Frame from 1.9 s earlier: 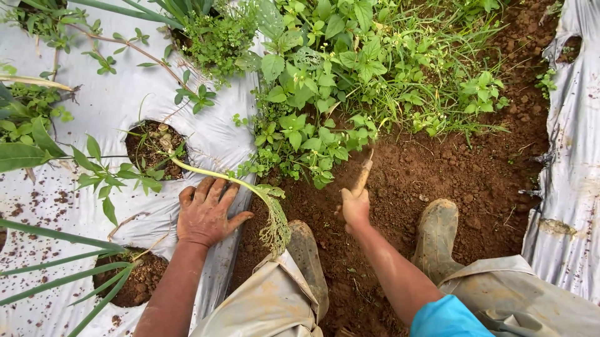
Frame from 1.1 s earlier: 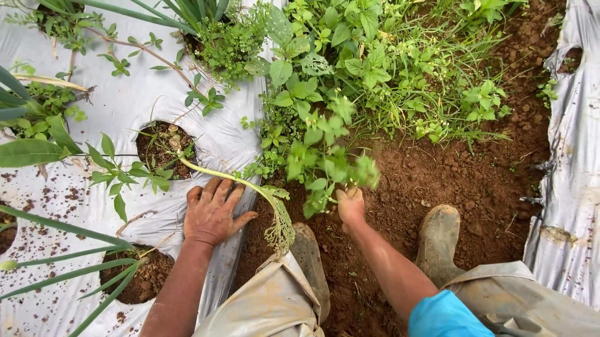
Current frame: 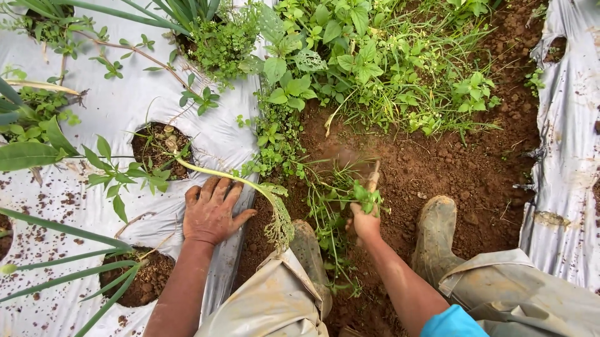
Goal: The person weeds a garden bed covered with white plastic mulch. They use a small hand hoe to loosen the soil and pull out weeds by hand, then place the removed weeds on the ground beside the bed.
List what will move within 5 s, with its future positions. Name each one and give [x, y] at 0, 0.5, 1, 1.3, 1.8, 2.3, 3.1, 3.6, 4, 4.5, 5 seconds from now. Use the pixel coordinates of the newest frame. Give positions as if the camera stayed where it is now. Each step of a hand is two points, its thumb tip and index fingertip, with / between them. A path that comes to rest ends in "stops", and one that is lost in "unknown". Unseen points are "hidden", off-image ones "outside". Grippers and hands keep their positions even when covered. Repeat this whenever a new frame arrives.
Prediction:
small hand hoe with wooden handle: [373, 180] [390, 175] [399, 176] [398, 176] [400, 173] [387, 159] [366, 175] [412, 185] stops
bunch of leafy green weeds: [337, 213] [344, 208] [348, 208] [347, 208] [341, 216] [341, 216] [341, 216] [341, 216] [341, 216] [363, 216] [373, 196]
right hand: [352, 206]/[363, 205] [366, 191]/[366, 194] [370, 188]/[376, 188] [369, 189]/[376, 190] [371, 182]/[381, 185] [365, 178]/[373, 178] [359, 203]/[365, 198] [394, 201]/[418, 194] [303, 185]/[334, 165] [354, 188]/[359, 180] [387, 166]/[388, 164]

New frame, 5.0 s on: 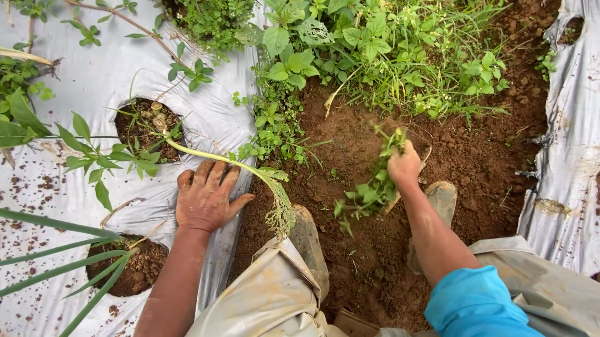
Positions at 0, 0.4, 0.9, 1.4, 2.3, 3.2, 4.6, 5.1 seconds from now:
bunch of leafy green weeds: [377, 183] [354, 217] [407, 151] [376, 176] [310, 144] [306, 133] [298, 120] [291, 123]
right hand: [390, 151]/[391, 149] [327, 190]/[339, 170] [411, 130]/[416, 113] [333, 177]/[322, 166] [295, 122]/[300, 113] [296, 112]/[294, 104] [280, 98]/[293, 72] [284, 103]/[289, 77]

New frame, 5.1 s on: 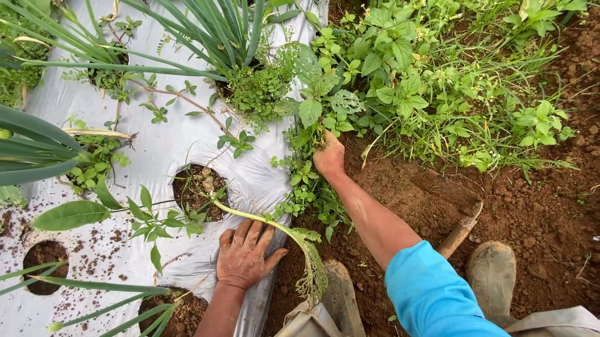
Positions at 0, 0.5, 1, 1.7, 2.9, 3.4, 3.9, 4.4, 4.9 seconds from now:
bunch of leafy green weeds: [326, 183] [325, 185] [345, 179] [320, 191] [352, 178] [333, 185] [325, 180] [335, 180] [356, 207]
right hand: [322, 156]/[327, 130] [315, 154]/[305, 141] [338, 169]/[339, 143] [312, 175]/[303, 158] [350, 164]/[356, 146] [322, 161]/[319, 156] [320, 160]/[329, 135] [328, 158]/[342, 136] [356, 197]/[347, 169]

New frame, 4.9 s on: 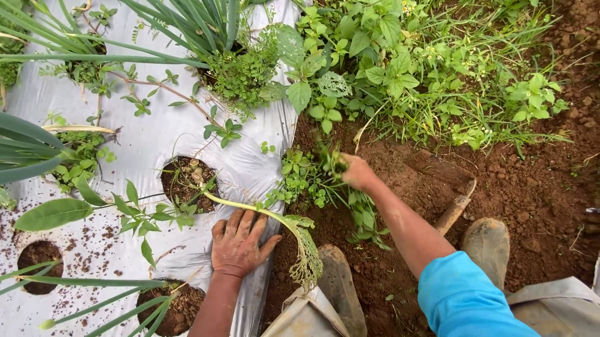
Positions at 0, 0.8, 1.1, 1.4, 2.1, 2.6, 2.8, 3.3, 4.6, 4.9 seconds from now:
bunch of leafy green weeds: [349, 192] [323, 204] [314, 191] [348, 193] [333, 201] [330, 198] [315, 203] [310, 198] [325, 186] [313, 194]
right hand: [348, 181]/[339, 154] [317, 190]/[316, 183] [310, 180]/[315, 174] [346, 170]/[358, 172] [324, 192]/[329, 181] [328, 188]/[335, 187] [303, 199]/[306, 186] [309, 202]/[300, 197] [310, 198]/[315, 176] [296, 194]/[303, 171]

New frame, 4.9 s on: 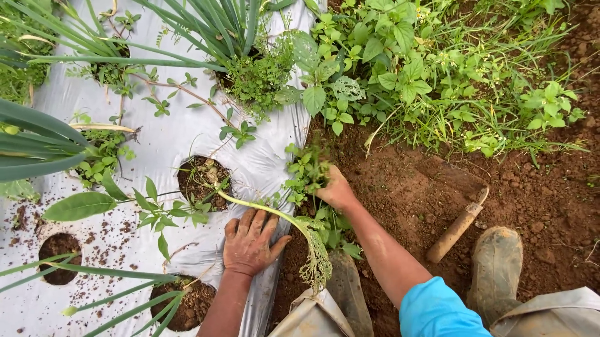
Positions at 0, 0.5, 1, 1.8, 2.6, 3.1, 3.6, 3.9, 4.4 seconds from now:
bunch of leafy green weeds: [323, 197] [322, 197] [333, 178] [321, 180] [332, 195] [346, 189] [345, 195] [363, 199] [338, 192]
right hand: [307, 196]/[314, 174] [320, 182]/[315, 164] [306, 179]/[312, 163] [317, 165]/[319, 158] [318, 183]/[322, 175] [339, 171]/[360, 156] [334, 179]/[339, 170] [356, 181]/[362, 175] [326, 173]/[328, 166]

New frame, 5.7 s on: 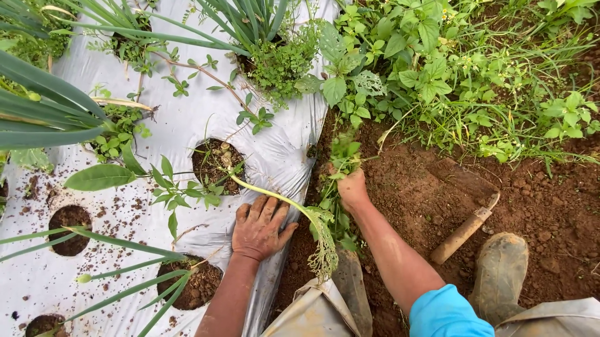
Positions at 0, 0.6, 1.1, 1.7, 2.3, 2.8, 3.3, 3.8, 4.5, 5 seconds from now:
bunch of leafy green weeds: [337, 183] [359, 198] [357, 184] [358, 188] [362, 189] [355, 182] [363, 188] [353, 160] [352, 160] [358, 152]
right hand: [332, 169]/[332, 168] [351, 184]/[356, 169] [349, 173]/[352, 161] [346, 169]/[353, 159] [353, 175]/[358, 171] [352, 160]/[355, 160] [353, 178]/[356, 165] [349, 112]/[361, 108] [352, 135]/[349, 130] [357, 107]/[360, 108]

